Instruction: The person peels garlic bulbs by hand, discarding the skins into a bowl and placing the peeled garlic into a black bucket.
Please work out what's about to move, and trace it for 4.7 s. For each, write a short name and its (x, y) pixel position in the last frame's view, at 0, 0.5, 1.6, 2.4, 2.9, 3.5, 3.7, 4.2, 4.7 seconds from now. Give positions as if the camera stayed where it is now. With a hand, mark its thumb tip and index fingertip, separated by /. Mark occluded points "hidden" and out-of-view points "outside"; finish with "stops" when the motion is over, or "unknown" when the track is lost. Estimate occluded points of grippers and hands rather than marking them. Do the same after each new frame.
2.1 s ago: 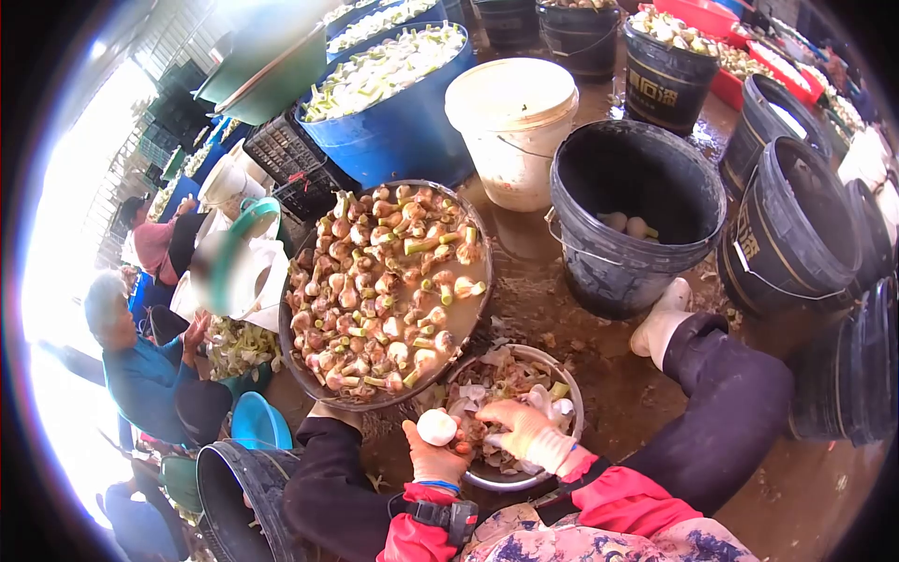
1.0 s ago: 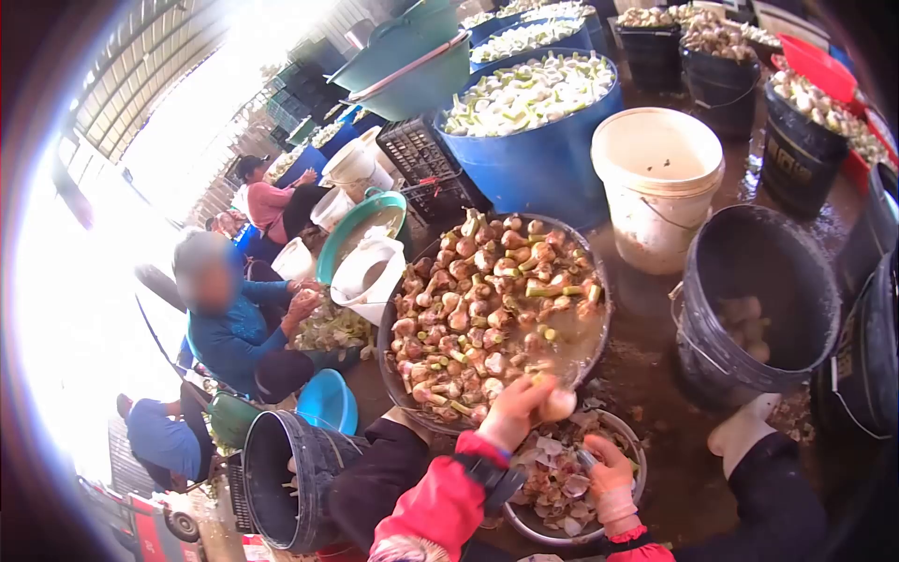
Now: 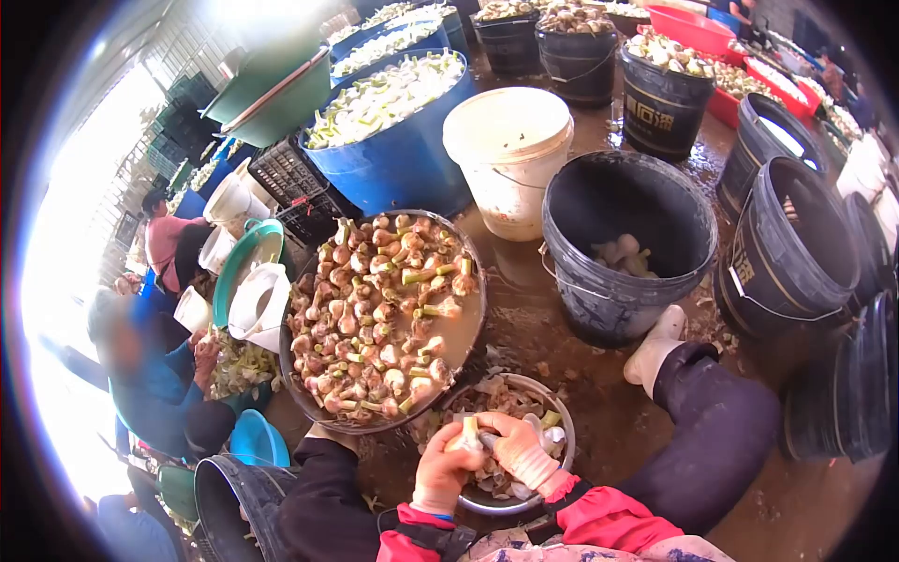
small knife: (487, 440) (474, 451) (479, 448) (502, 431) (497, 432) (490, 434) (495, 422) (491, 440) (490, 434)
garlic bulb: (466, 444) (449, 449) (463, 466) (445, 464) (489, 339) hidden hidden hidden hidden
garlic bulb: hidden hidden hidden hidden hidden (458, 335) (435, 362) (481, 455) (455, 441)
left hand: (459, 448)/(453, 424) (411, 434)/(437, 426) (438, 451)/(452, 440) (421, 446)/(442, 439) (448, 328)/(478, 328) (464, 338)/(456, 329) (428, 365)/(432, 342) (495, 464)/(480, 427) (424, 438)/(430, 417)
right hand: (482, 438)/(475, 420) (482, 453)/(470, 441) (477, 447)/(469, 428) (509, 430)/(499, 410) (490, 470)/(476, 452) (487, 429)/(485, 418) (487, 422)/(485, 412) (484, 436)/(481, 416) (484, 438)/(471, 417)

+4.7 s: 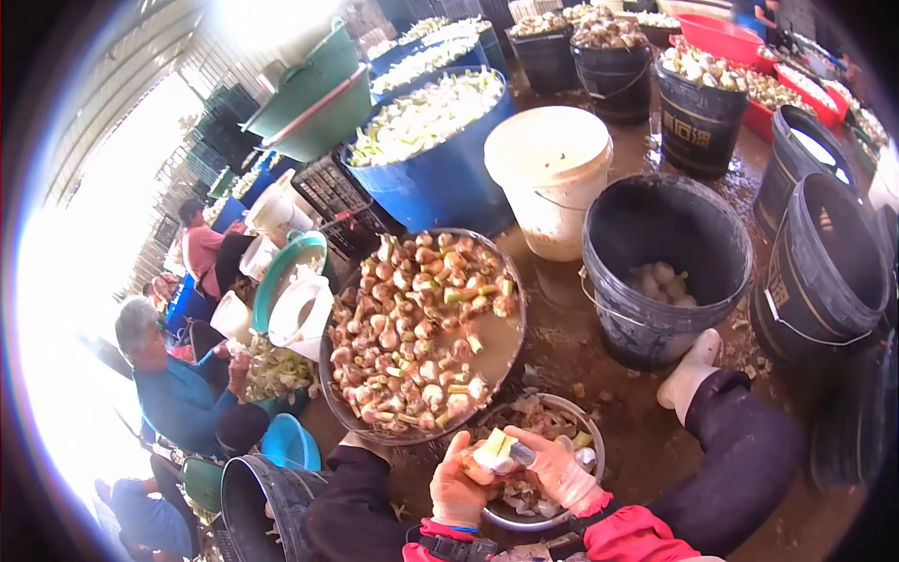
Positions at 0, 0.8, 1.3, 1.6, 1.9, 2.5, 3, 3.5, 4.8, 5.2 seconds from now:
small knife: (521, 454) (508, 463) (501, 469) (537, 441) (533, 451) (514, 465) (528, 433) (523, 453) (518, 447) (525, 449)
garlic bulb: (487, 458) (480, 463) (476, 479) (471, 465) (430, 456) (669, 238) hidden hidden hidden hidden
garlic bulb: hidden hidden hidden hidden hidden hidden (494, 372) (506, 462) (500, 451) (506, 457)
left hand: (457, 454)/(464, 434) (470, 450)/(468, 439) (461, 468)/(466, 450) (440, 456)/(455, 453) (406, 452)/(435, 449) (503, 328)/(515, 308) (490, 362)/(496, 364) (521, 477)/(503, 441) (477, 445)/(497, 437) (503, 461)/(502, 443)
right hand: (516, 457)/(504, 436) (500, 474)/(498, 468) (509, 468)/(503, 438) (536, 437)/(532, 419) (537, 446)/(527, 435) (517, 465)/(506, 451) (526, 433)/(532, 402) (520, 449)/(518, 423) (517, 444)/(516, 417) (529, 449)/(520, 421)

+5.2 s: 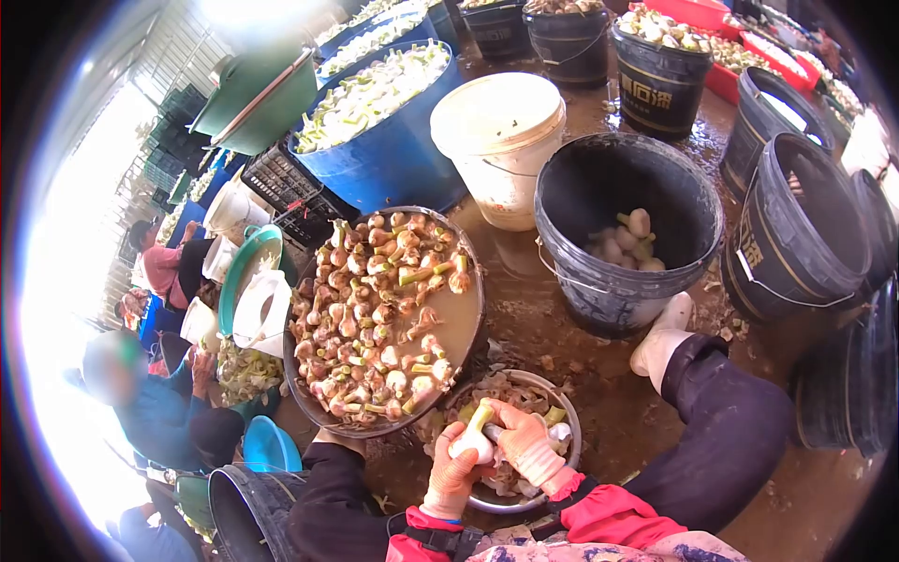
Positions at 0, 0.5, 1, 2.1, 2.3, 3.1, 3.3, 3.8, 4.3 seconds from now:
small knife: (493, 433) (486, 444) (501, 429) (477, 448) (473, 451) (496, 435) (501, 431) (497, 424) (495, 432)
garlic bulb: (472, 444) (467, 451) (454, 459) (456, 444) (457, 442) (529, 323) (678, 221) hidden hidden
garlic bulb: hidden hidden hidden hidden hidden hidden hidden (453, 325) (467, 437)
left hand: (468, 450)/(468, 428) (443, 440)/(462, 437) (428, 475)/(438, 440) (463, 472)/(461, 462) (465, 469)/(459, 460) (519, 364)/(508, 319) (468, 268)/(456, 242) (450, 320)/(451, 316) (482, 446)/(472, 421)
right hand: (497, 432)/(485, 403) (483, 442)/(472, 424) (490, 423)/(487, 409) (515, 427)/(501, 399) (480, 450)/(466, 430) (504, 442)/(491, 427) (508, 432)/(494, 412) (505, 424)/(493, 406) (492, 428)/(491, 408)

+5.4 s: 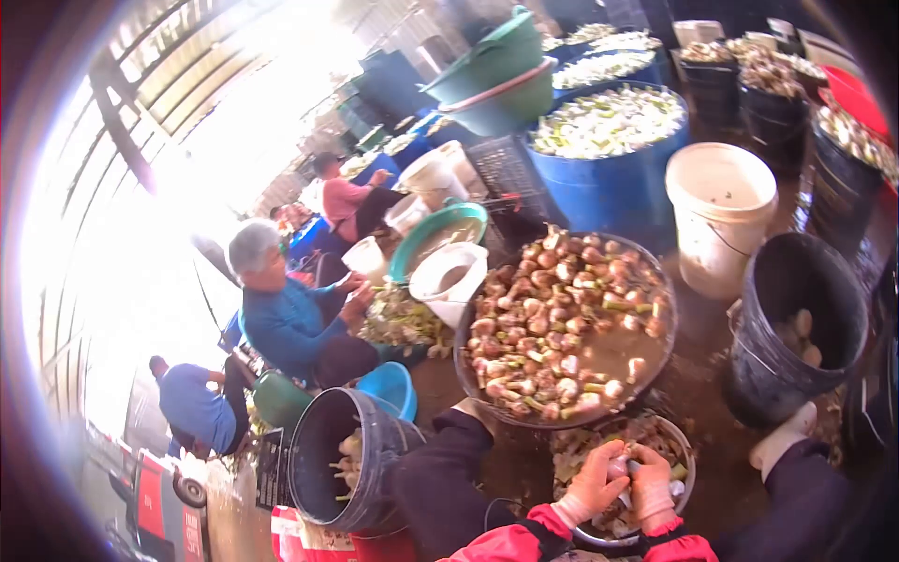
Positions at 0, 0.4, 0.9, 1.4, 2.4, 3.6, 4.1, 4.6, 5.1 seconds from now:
small knife: (634, 468) (624, 465) hidden hidden (681, 445) (687, 445) (734, 239) (704, 363) (653, 467)
garlic bulb: (617, 465) (598, 461) (610, 457) (615, 452) (607, 461) (667, 452) (729, 166) hidden hidden
garlic bulb: (636, 368) (636, 368) (636, 368) (636, 368) (636, 368) (636, 368) (633, 381) (628, 398) (635, 464)
left hand: (622, 476)/(615, 442) (575, 443)/(591, 436) (620, 423)/(619, 453) (637, 472)/(612, 428) (592, 456)/(604, 456) (599, 453)/(590, 475) (645, 355)/(637, 344) (627, 379)/(631, 379) (637, 472)/(633, 438)
right hand: (625, 461)/(620, 449) (622, 460)/(623, 442) (612, 473)/(615, 470) (604, 486)/(602, 478) (679, 438)/(683, 424) (686, 434)/(673, 429) (739, 237)/(722, 234) (648, 470)/(649, 446) (651, 462)/(656, 438)

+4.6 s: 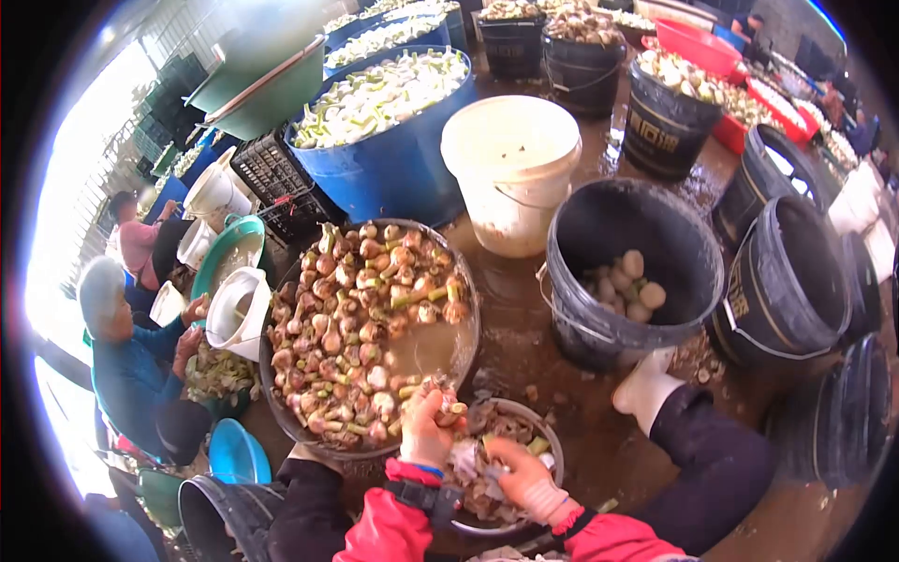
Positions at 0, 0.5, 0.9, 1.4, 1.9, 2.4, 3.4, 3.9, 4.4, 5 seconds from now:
small knife: (514, 362) (503, 469) (490, 479) (481, 484) (472, 489) (473, 490) (474, 492) (482, 490) (488, 476) (493, 462)
garlic bulb: (444, 409) (484, 476) (460, 474) (452, 483) (459, 473) (435, 503) (457, 499) (444, 491) (451, 477) (192, 537)
left hand: (434, 393)/(439, 388) (487, 481)/(465, 455) (434, 460)/(462, 457) (426, 436)/(449, 456) (449, 458)/(452, 451) (405, 489)/(435, 489) (469, 502)/(431, 465) (410, 483)/(445, 480) (459, 474)/(453, 464) (237, 465)/(258, 447)
right hand: (501, 470)/(490, 448) (498, 465)/(494, 441) (486, 476)/(474, 461) (479, 499)/(465, 493) (475, 492)/(469, 487) (502, 461)/(494, 451) (470, 490)/(468, 459) (484, 488)/(470, 459) (507, 477)/(494, 459) (502, 466)/(490, 463)

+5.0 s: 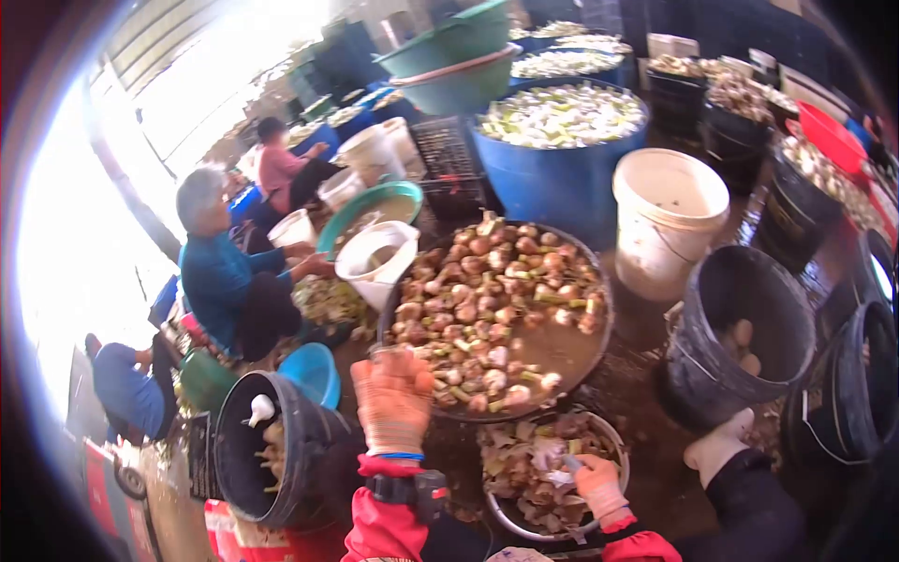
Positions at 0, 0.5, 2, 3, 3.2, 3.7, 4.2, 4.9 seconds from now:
garlic bulb: (549, 381) (559, 380) (559, 454) (559, 445) (561, 446) (557, 442) (558, 486) (557, 462)
left hand: (359, 365)/(391, 359) (568, 376)/(561, 374) (552, 448)/(545, 424) (552, 465)/(549, 439) (556, 471)/(553, 443) (539, 422)/(549, 424) (552, 468)/(559, 466) (542, 455)/(547, 453)
right hand: (579, 470)/(570, 464) (577, 466)/(568, 457) (572, 456)/(568, 447) (578, 450)/(575, 438) (566, 454)/(569, 443) (575, 457)/(571, 450) (593, 449)/(588, 449) (577, 457)/(577, 445)

